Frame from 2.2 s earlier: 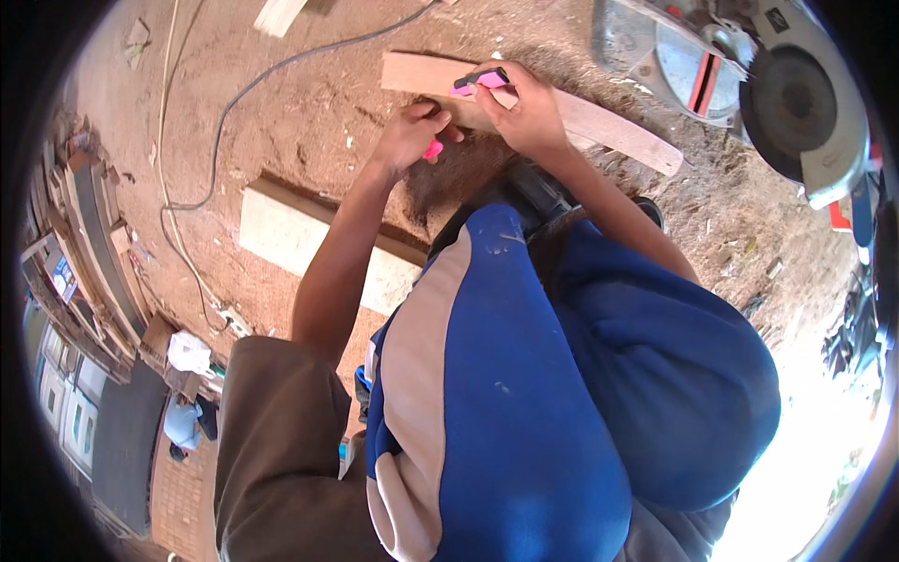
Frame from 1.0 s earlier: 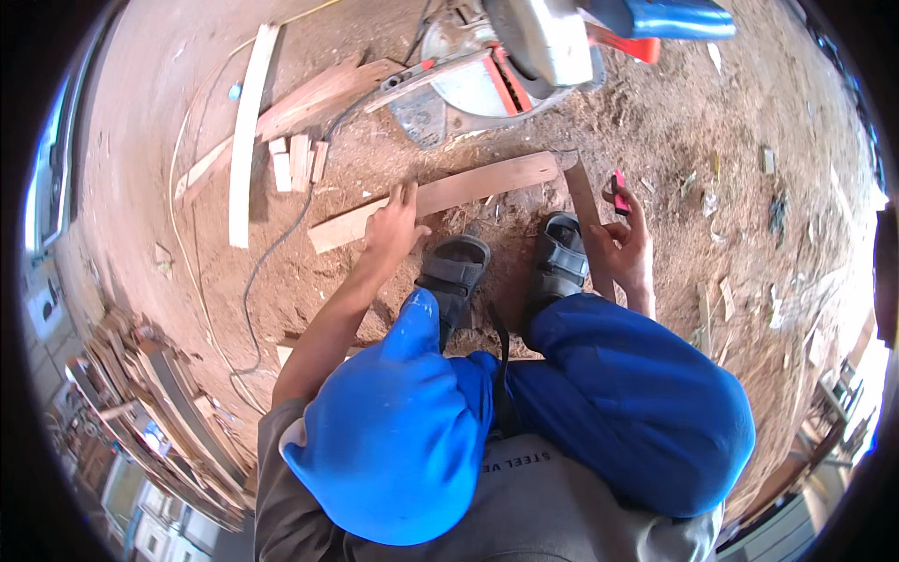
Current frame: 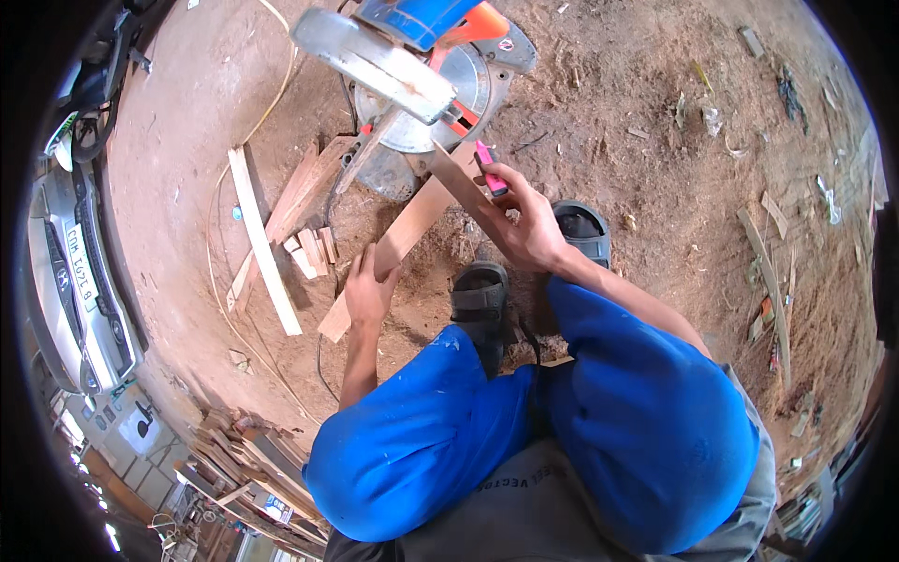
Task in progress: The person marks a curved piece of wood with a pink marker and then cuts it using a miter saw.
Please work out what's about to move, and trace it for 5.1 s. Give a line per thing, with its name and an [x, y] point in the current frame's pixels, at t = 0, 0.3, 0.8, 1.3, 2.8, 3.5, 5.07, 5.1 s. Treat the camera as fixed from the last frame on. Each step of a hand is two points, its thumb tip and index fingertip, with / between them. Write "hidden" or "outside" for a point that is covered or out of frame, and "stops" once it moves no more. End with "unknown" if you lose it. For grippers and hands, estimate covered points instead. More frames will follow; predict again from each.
long curved wood plank: [405, 233] [438, 229] [509, 184] [515, 179] [478, 194] stops
short thin wood template: [473, 197] [512, 191] [636, 190] [619, 201] [581, 180] [576, 180] [582, 205] [586, 203]
pink and black marker: [490, 169] [546, 167] [670, 185] [648, 191] [627, 189] [620, 211] [639, 196] [644, 198]
pink marker cap: hidden hidden hidden hidden [598, 206] [591, 208] [614, 198] [621, 201]
left hand: [398, 270]/[371, 243] [433, 265]/[407, 236] [491, 204]/[488, 172] [452, 222]/[444, 201] [597, 208]/[594, 205] [591, 202]/[583, 206] [578, 189]/[569, 179] [579, 188]/[574, 183]
right hand: [488, 211]/[488, 170] [536, 208]/[547, 166] [646, 215]/[674, 181] [626, 218]/[649, 188] [591, 241]/[625, 192] [591, 243]/[611, 201] [608, 228]/[639, 186] [612, 228]/[643, 187]

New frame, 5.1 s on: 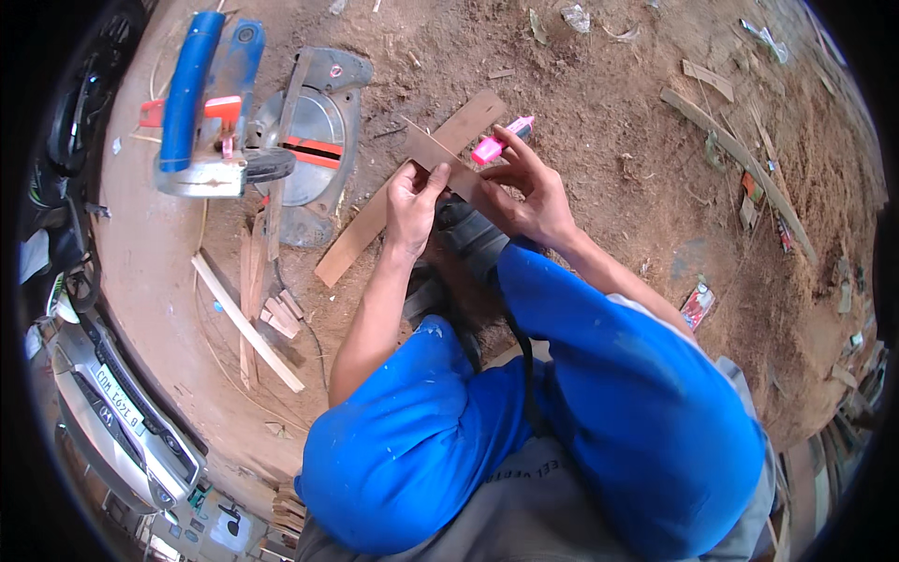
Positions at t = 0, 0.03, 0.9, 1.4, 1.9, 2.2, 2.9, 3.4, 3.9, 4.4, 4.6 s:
short thin wood template: [458, 174] [458, 171] [459, 161] [458, 160] [464, 161] stops
pink and black marker: [508, 135] [513, 134] [558, 108] [526, 121] [501, 125] [498, 125] [482, 111] [494, 119] [483, 109] [479, 88] [485, 105]
pink marker cap: [483, 152] [489, 151] [591, 81] [557, 114] [522, 120] [518, 120] [494, 102] [507, 107] [498, 98] [494, 76] [498, 93]
left hand: [448, 162]/[443, 156] [446, 160]/[445, 158] [442, 144]/[411, 123] [472, 191]/[448, 124] [480, 204]/[448, 124] stops
right hand: [493, 184]/[503, 126] [496, 181]/[505, 125] [557, 100]/[565, 94] [506, 129]/[515, 119] [488, 137]/[493, 119] [487, 139]/[491, 122] [475, 128]/[478, 115] [482, 135]/[486, 125] [474, 123]/[477, 112] [466, 102]/[472, 93] [472, 119]/[477, 108]

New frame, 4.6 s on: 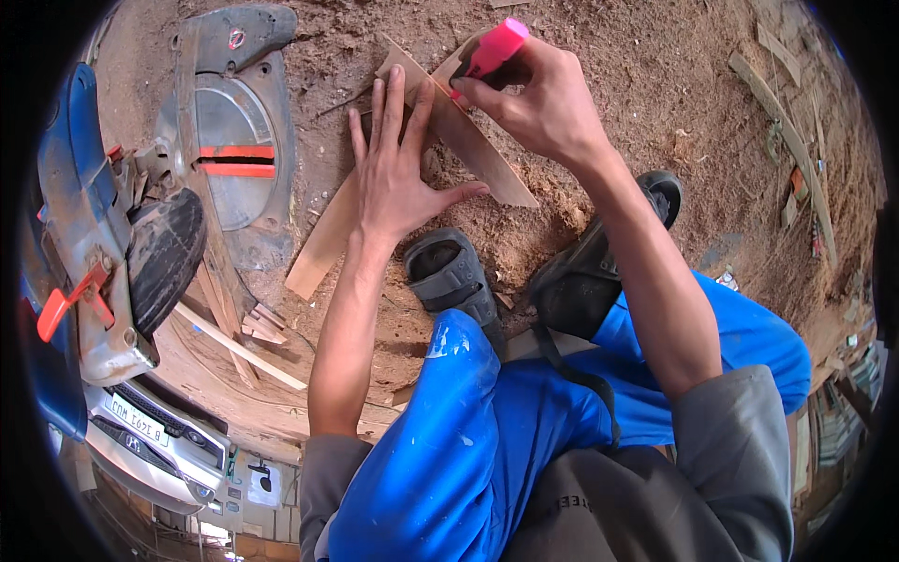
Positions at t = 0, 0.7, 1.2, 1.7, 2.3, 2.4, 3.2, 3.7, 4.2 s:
short thin wood template: [458, 132] [461, 134] hidden hidden [463, 132] [461, 133] [412, 174] [421, 171] [451, 147]
pink and black marker: [487, 55] [492, 70] [494, 70] [490, 70] [562, 71] [590, 98] [557, 183] [537, 167] [555, 146]
pink marker cap: [510, 35] [515, 52] [515, 52] [512, 52] [605, 57] [638, 86] [617, 170] [590, 153] [611, 134]
right hand: [468, 81]/[475, 60] [475, 94]/[484, 74] [473, 93]/[479, 72] [470, 90]/[476, 67] [527, 99]/[534, 72] [560, 115]/[566, 88] [526, 203]/[542, 161] [512, 186]/[526, 144] [532, 158]/[547, 122]

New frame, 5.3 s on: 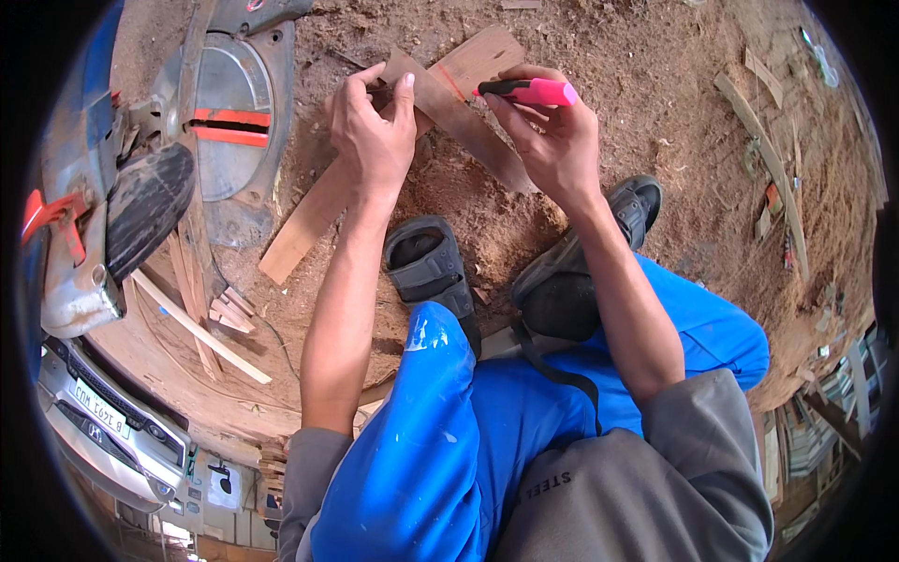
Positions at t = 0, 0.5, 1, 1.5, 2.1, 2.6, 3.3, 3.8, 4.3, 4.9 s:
short thin wood template: [461, 124] [459, 115] [457, 116] [462, 123] [463, 122] [466, 130] [467, 131] [467, 128] [424, 125] [413, 160]
pink and black marker: [520, 91] [524, 109] [520, 122] [508, 93] [505, 83] [471, 37] [496, 63] [504, 28] [587, 177] [532, 166]
pink marker cap: [558, 94] [559, 122] [554, 135] [538, 92] [533, 78] [494, 21] [519, 48] [542, 22] [637, 181] [585, 161]
left hand: [417, 78]/[386, 71] [421, 73]/[400, 58] [447, 102]/[420, 69] [445, 104]/[422, 71] [441, 105]/[424, 69] [443, 104]/[426, 69] [444, 104]/[427, 71] [449, 102]/[424, 67] [362, 92]/[337, 76] [374, 121]/[352, 104]
right hand: [495, 102]/[507, 80] [500, 112]/[511, 90] [494, 129]/[507, 104] [485, 105]/[498, 87] [482, 99]/[496, 83] [457, 61]/[465, 47] [470, 78]/[483, 65] [480, 44]/[489, 28] [564, 180]/[581, 152] [509, 175]/[525, 145]

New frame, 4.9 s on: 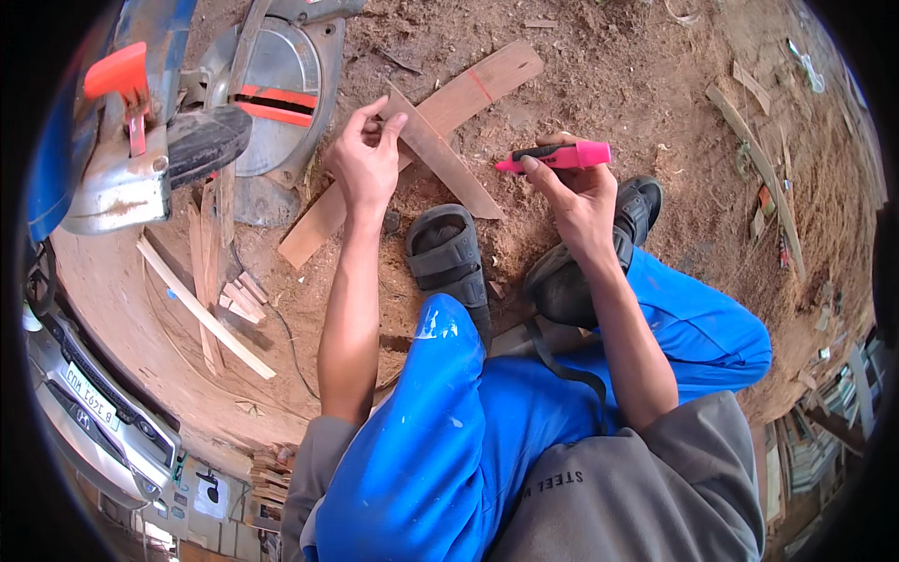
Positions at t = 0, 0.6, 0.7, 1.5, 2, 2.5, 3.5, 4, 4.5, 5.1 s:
short thin wood template: [438, 156] [444, 165] [445, 164] [444, 166] [446, 165] [446, 165] [444, 166] [444, 164] [442, 172] [406, 155]
pink and black marker: [549, 157] [504, 135] [498, 132] [460, 108] [468, 105] [452, 100] [468, 120] [452, 93] [440, 95] [645, 205]
pink marker cap: [594, 153] [543, 128] [531, 128] [481, 99] [502, 99] [472, 89] [488, 111] [469, 84] [450, 84] [681, 208]
left hand: [406, 117]/[386, 102] [426, 129]/[407, 98] [427, 129]/[408, 98] [426, 131]/[409, 99] [426, 129]/[410, 98] [425, 130]/[412, 98] [422, 129]/[412, 100] [424, 128]/[411, 98] [418, 130]/[407, 99] [355, 131]/[327, 110]
right hand: [529, 164]/[543, 140] [483, 146]/[492, 126] [476, 143]/[484, 125] [445, 123]/[450, 106] [443, 118]/[454, 100] [436, 117]/[447, 101] [445, 128]/[452, 111] [435, 114]/[446, 100] [431, 116]/[444, 103] [625, 208]/[636, 188]

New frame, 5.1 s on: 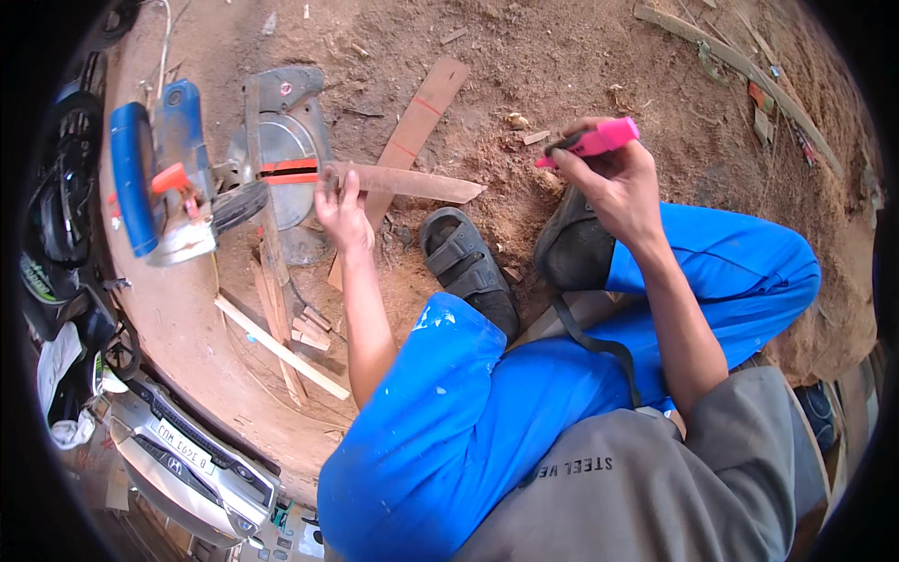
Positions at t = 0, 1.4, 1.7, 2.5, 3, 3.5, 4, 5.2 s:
short thin wood template: [403, 183] [396, 210] [397, 213] stops
pink and black marker: [582, 145] [421, 174] [403, 176] [401, 176] [374, 161] [376, 160] [380, 161] [386, 174]
pink marker cap: [620, 132] [435, 159] [412, 163] [408, 162] [376, 148] [379, 147] [384, 147] [400, 168]
left hand: [355, 176]/[332, 166] [393, 205]/[352, 177] stops
right hand: [559, 155]/[568, 134] [409, 193]/[413, 174] [398, 192]/[398, 174] [396, 192]/[400, 178] [371, 180]/[376, 164] [376, 178]/[378, 165] [379, 179]/[383, 165] [378, 187]/[376, 170]

